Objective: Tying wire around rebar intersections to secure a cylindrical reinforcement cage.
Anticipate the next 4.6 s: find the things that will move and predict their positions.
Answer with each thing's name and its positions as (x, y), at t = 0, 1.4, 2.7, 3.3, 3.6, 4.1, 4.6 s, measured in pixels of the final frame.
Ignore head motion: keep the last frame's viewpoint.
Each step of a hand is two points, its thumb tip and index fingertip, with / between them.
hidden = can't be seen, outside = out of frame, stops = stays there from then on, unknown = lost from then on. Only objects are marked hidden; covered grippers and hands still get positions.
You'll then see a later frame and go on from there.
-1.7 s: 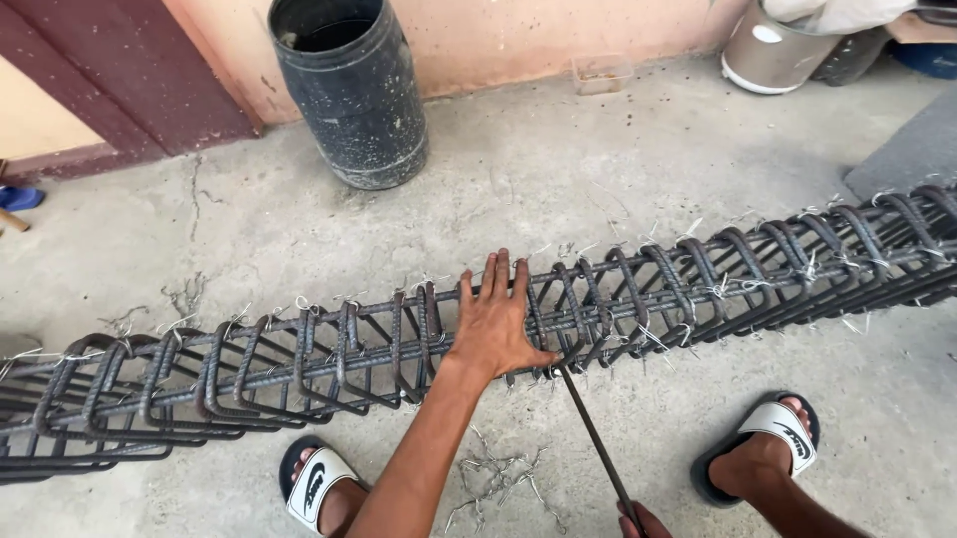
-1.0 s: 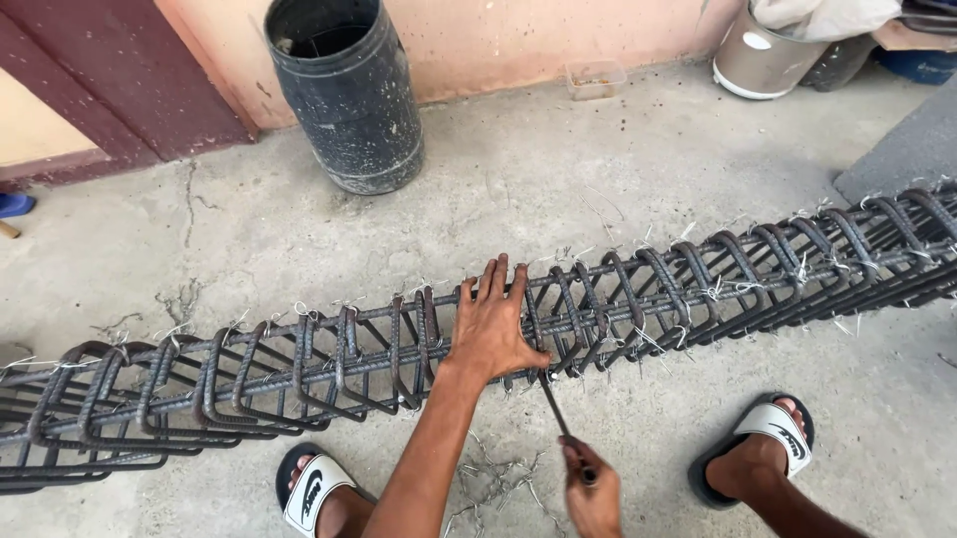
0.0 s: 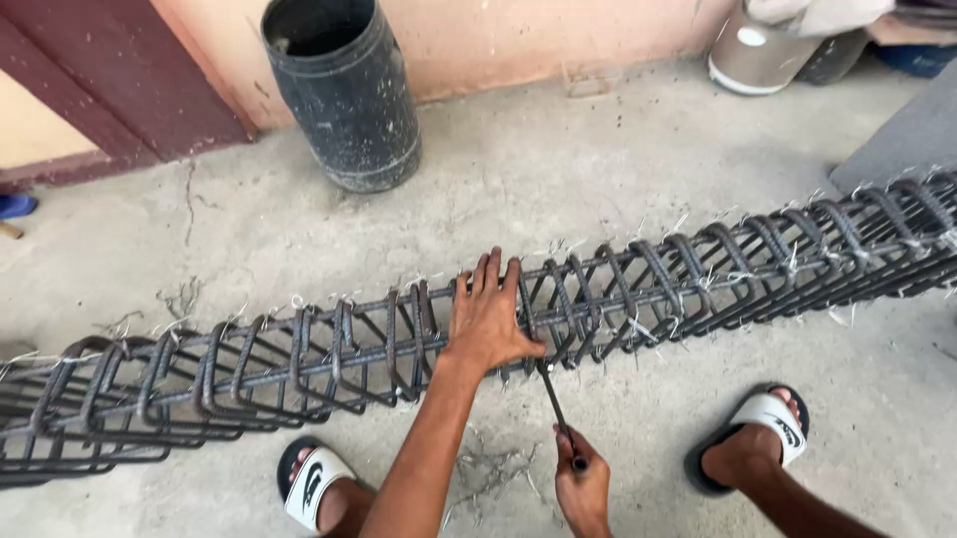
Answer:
metal rebar tying hook: (561, 418) (560, 419) (541, 421) (540, 417) stops

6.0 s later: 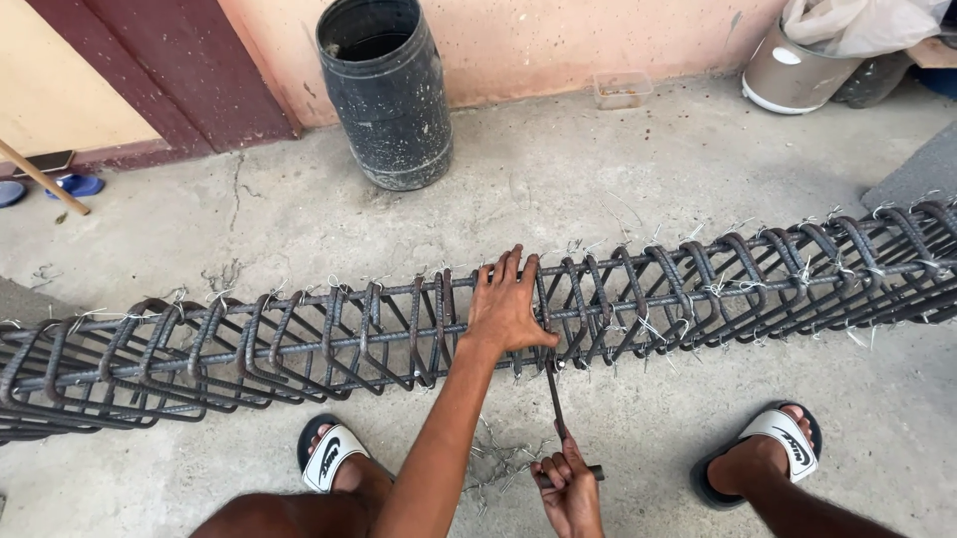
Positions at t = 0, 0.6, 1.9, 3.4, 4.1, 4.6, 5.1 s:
left hand: (555, 349)/(532, 257) (557, 348)/(531, 256) (557, 350)/(532, 256) (556, 341)/(529, 257) (554, 356)/(549, 349) (540, 366)/(549, 358) (544, 367)/(551, 357)

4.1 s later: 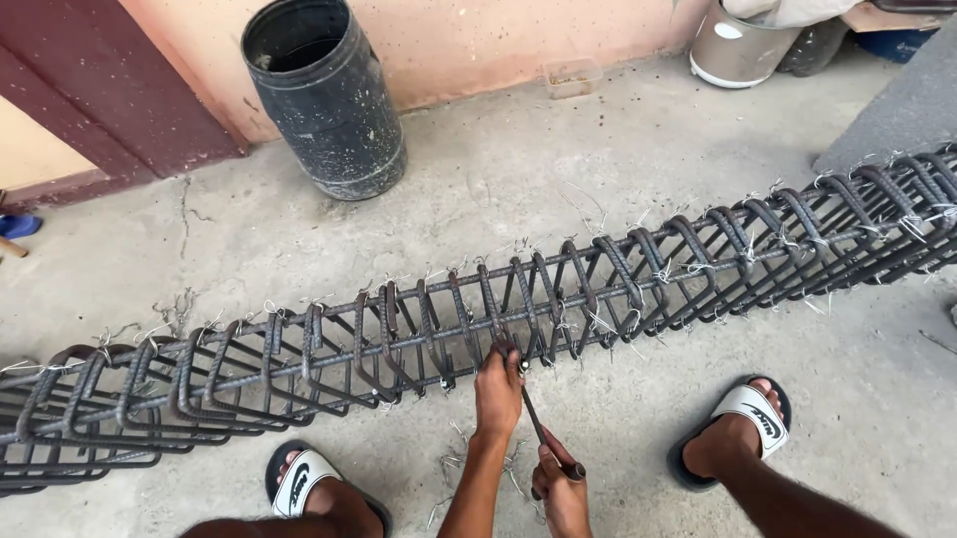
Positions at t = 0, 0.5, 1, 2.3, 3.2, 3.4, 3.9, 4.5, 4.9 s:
left hand: (517, 357)/(512, 351) (505, 368)/(514, 359) (509, 369)/(516, 358) (459, 493)/(457, 484) (522, 388)/(496, 378) (525, 388)/(508, 385) (528, 382)/(522, 392) (520, 389)/(516, 394) (516, 391)/(515, 400)

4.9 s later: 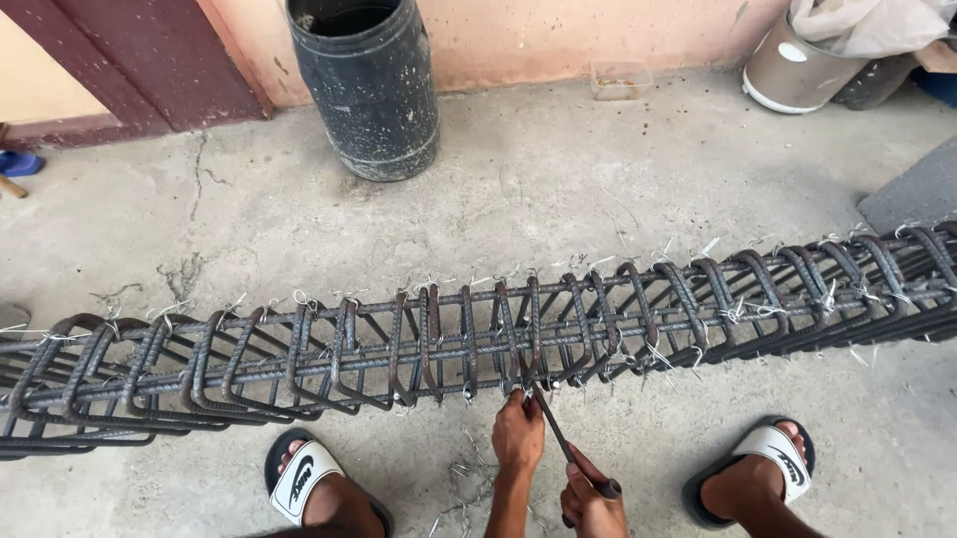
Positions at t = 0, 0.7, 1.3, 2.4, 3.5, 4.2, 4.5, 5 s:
metal rebar tying hook: (561, 435) (568, 422) (564, 425) (558, 407) (551, 400) (543, 398) (565, 397) (594, 388)
left hand: (536, 402)/(534, 411) (537, 392)/(546, 400) (532, 392)/(544, 400) (528, 406)/(538, 410) (498, 477)/(505, 481) (490, 477)/(494, 480) (457, 494)/(456, 492) (493, 504)/(486, 489)
right hand: (573, 471)/(566, 448) (573, 456)/(576, 432) (567, 460)/(572, 427) (548, 419)/(550, 399) (544, 428)/(551, 406) (535, 442)/(549, 417) (558, 444)/(570, 417) (589, 450)/(595, 410)

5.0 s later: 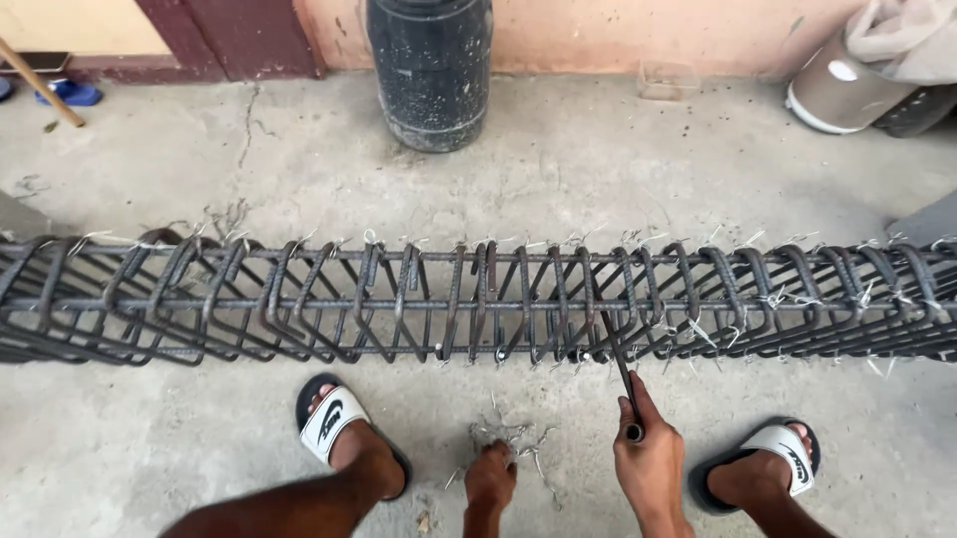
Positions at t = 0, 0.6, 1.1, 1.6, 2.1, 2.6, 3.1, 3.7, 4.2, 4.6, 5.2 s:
metal rebar tying hook: (622, 369) (629, 379) (658, 493) (650, 498) (566, 449) stops
short piece of tie wire: hidden hidden hidden (559, 426) (587, 435) (668, 369) (689, 385) (646, 351) stops
left hand: (511, 466)/(505, 452) (547, 474)/(546, 473) (554, 487)/(548, 486) (569, 428)/(568, 428) (592, 388)/(608, 403) (643, 310)/(668, 326) (603, 316)/(592, 321) (596, 306)/(603, 314) (592, 308)/(596, 308) (595, 312)/(598, 312) (609, 300)/(604, 301)
right hand: (628, 410)/(636, 376) (673, 441)/(666, 399) (740, 491)/(781, 477) (675, 520)/(668, 512) (609, 472)/(591, 458) (691, 402)/(662, 402) (692, 402)/(680, 399) (656, 368)/(653, 363) (653, 363)/(649, 358) (656, 361)/(649, 361) (654, 355)/(649, 366)

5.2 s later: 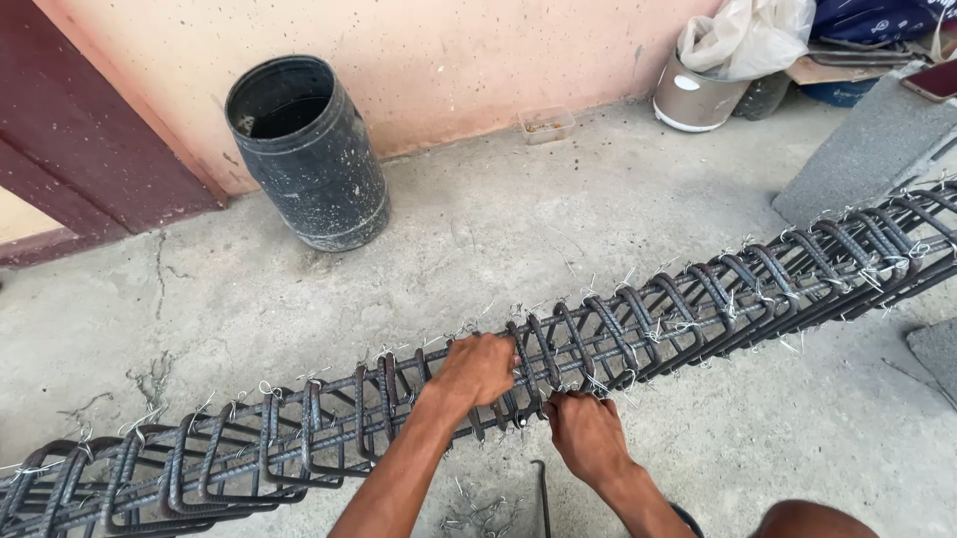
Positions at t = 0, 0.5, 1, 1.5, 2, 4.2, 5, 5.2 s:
metal rebar tying hook: (544, 504) (544, 504) (544, 504) (544, 504) (544, 504) (544, 504) (613, 455) (637, 438)
short piece of tie wire: (544, 403) (540, 400) (536, 397) (537, 397) (533, 392) (536, 395) (535, 385) (540, 386)
left hand: (503, 369)/(499, 370) (504, 371)/(502, 385) (501, 386)/(498, 397) (522, 390)/(490, 392) (512, 387)/(502, 396) (533, 390)/(507, 401) (540, 393)/(523, 387) (537, 396)/(525, 393)
right hand: (556, 410)/(556, 421) (556, 417)/(556, 436) (549, 407)/(565, 426) (547, 402)/(563, 430) (538, 397)/(558, 435) unknown

